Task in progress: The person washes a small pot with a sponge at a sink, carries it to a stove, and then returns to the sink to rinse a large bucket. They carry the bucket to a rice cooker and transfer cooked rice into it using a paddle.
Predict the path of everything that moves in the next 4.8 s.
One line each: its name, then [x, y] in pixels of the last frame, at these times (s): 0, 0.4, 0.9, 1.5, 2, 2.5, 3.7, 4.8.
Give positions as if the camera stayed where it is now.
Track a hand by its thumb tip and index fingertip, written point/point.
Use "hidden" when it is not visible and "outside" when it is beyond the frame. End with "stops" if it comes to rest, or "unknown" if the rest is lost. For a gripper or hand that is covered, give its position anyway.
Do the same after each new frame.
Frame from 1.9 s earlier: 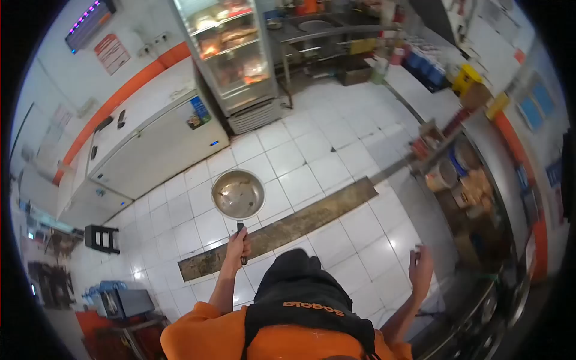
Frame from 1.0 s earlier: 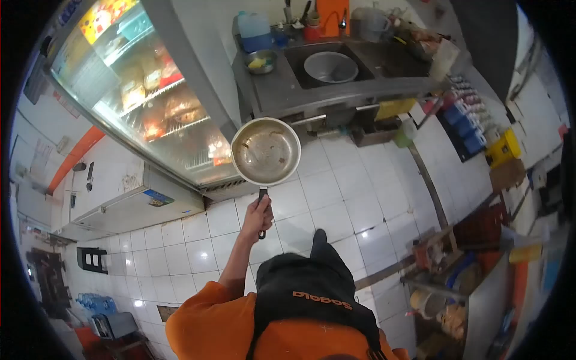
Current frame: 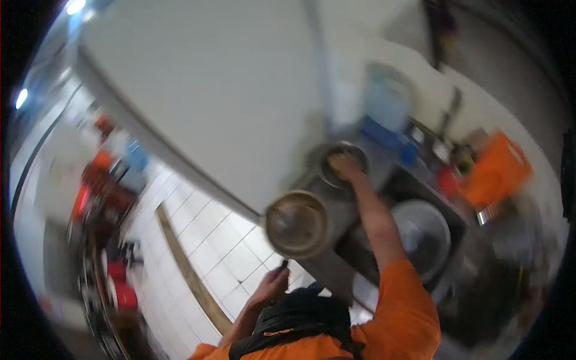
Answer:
small metal pot with black handle: [296, 224] [353, 206] [429, 225] [431, 214] [431, 214] [408, 224] [455, 237] [432, 230]
yellow sponge: [337, 162] [381, 160] [429, 212] [409, 218] [411, 225] [356, 162] [345, 164] [345, 164]
left hand: [287, 270]/[285, 279] [347, 245]/[345, 244] [408, 255]/[400, 259] [407, 248]/[401, 249] [408, 246]/[398, 248] [398, 253]/[392, 265] [437, 262]/[433, 269] [410, 256]/[405, 250]
right hand: [339, 172]/[335, 157] [364, 171]/[367, 156] [426, 223]/[432, 213] [418, 227]/[419, 215] [424, 225]/[425, 214] [373, 170]/[373, 157] [481, 217]/[485, 219] [455, 217]/[449, 214]

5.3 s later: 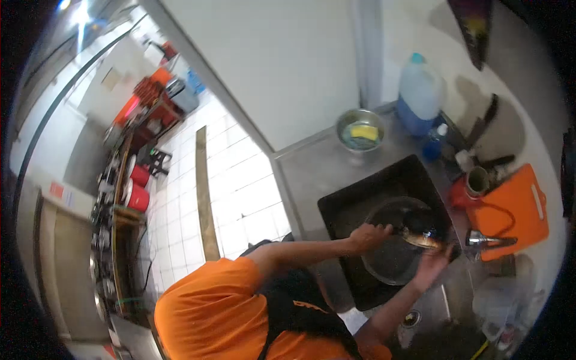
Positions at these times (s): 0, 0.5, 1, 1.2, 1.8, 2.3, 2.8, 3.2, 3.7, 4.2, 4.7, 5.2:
small metal pot with black handle: [423, 229] [425, 229] [420, 245] [426, 235] [427, 248] [418, 221] [431, 236] [432, 246] [430, 250] [429, 248] [425, 247] [423, 247]
left hand: [379, 239]/[388, 227] [387, 253]/[386, 243] [384, 260]/[381, 252] [387, 252]/[385, 244] [389, 259]/[386, 252] [374, 237]/[379, 219] [395, 257]/[388, 258] [394, 265]/[390, 267] [394, 270]/[388, 272] [395, 271]/[386, 272] [393, 267]/[384, 269] [393, 267]/[383, 270]
right hand: [445, 247]/[444, 235] [426, 241]/[434, 235] [424, 240]/[428, 232] [421, 240]/[425, 235] [418, 232]/[422, 227] [471, 256]/[475, 249] [481, 242]/[482, 233] [477, 243]/[480, 233] [475, 259]/[483, 259] stops

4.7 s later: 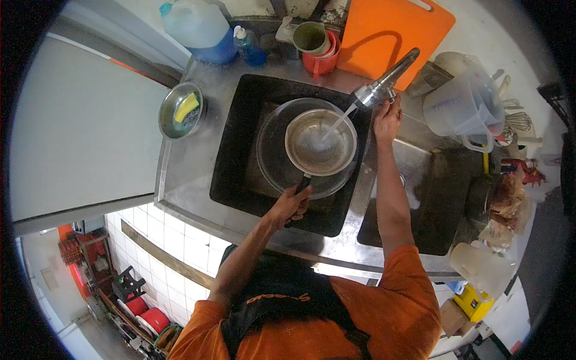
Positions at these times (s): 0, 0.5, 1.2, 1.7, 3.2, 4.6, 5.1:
small metal pot with black handle: [320, 142] [320, 143] [320, 144] [319, 144] [319, 147] [317, 146] [284, 154]
left hand: [311, 188]/[305, 198] [311, 187]/[305, 198] [312, 186]/[306, 197] [311, 185]/[305, 198] [311, 187]/[310, 195] [305, 185]/[303, 199] [272, 198]/[275, 213]

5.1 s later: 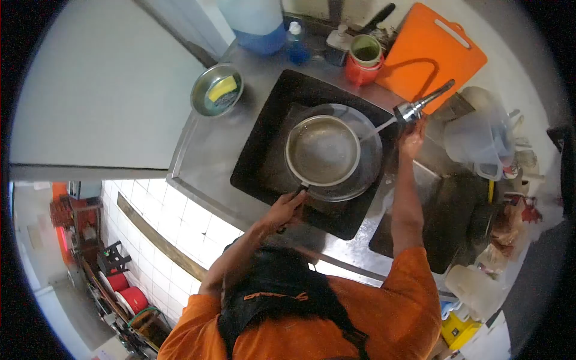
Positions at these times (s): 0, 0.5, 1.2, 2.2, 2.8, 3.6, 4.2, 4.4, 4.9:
small metal pot with black handle: [322, 150] [186, 216] [133, 310] [110, 320] [93, 309] [89, 297] stops
black stove knob: hidden hidden hidden hidden hidden [91, 287] [87, 293] [83, 298] hidden
left hand: [303, 191]/[303, 206] [182, 265]/[191, 274] [137, 322]/[142, 325] [107, 321]/[108, 319] [91, 309]/[92, 308] [88, 298]/[88, 298] [87, 295]/[90, 296] [83, 297]/[85, 298] [78, 291]/[77, 289]
right hand: [409, 123]/[423, 115] [345, 158]/[361, 151] [202, 238]/[204, 235] [125, 263]/[126, 259] [86, 261]/[87, 259] [91, 286]/[91, 284] [94, 287]/[93, 285] [91, 288]/[91, 287] [86, 281]/[86, 278]

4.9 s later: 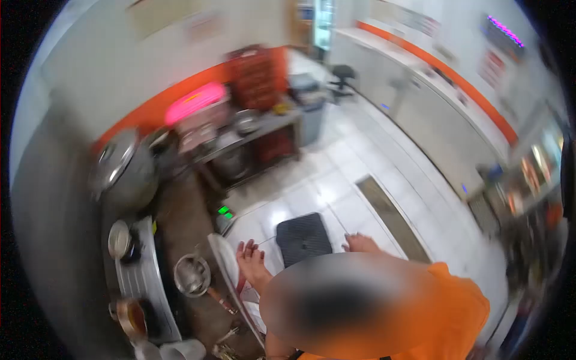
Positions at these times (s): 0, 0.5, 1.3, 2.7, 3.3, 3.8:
left hand: [258, 254]/[245, 243] [478, 260]/[478, 256] [536, 238]/[536, 237] [538, 231]/[536, 229] [543, 225]/[542, 225] [546, 223]/[545, 222]
right hand: [343, 250]/[348, 243] [489, 271]/[486, 273] [472, 323]/[466, 327] [551, 228]/[552, 226] [550, 225]/[549, 226] [540, 229]/[537, 229]

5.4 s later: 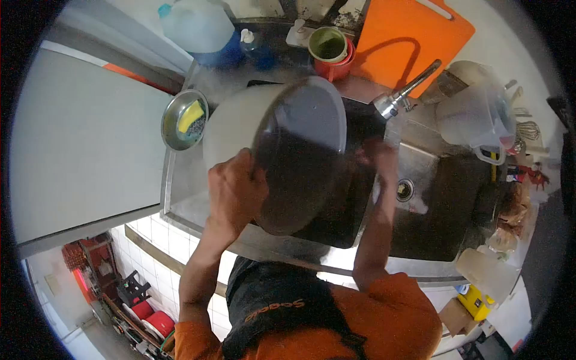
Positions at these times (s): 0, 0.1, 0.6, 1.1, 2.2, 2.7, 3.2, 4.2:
large gray rice cooker inner pot: [279, 155] [285, 157] [302, 160] [305, 159] [284, 144] [237, 138] [181, 166] [140, 311]
chrome flexible faucet: [401, 94] [401, 94] [401, 94] [390, 80] [399, 92] [404, 89] stops
left hand: [259, 168]/[251, 171] [256, 167]/[247, 171] [255, 157]/[255, 152] [246, 159]/[253, 146] [250, 191]/[239, 202] [185, 240]/[174, 254] [143, 282]/[117, 291] [154, 348]/[149, 343]
right hand: [370, 146]/[365, 145] [408, 114]/[392, 117] [401, 110]/[398, 110] [378, 101]/[370, 73] [377, 115]/[379, 93] [396, 110]/[411, 90] [405, 99]/[406, 94] [203, 310]/[202, 301]

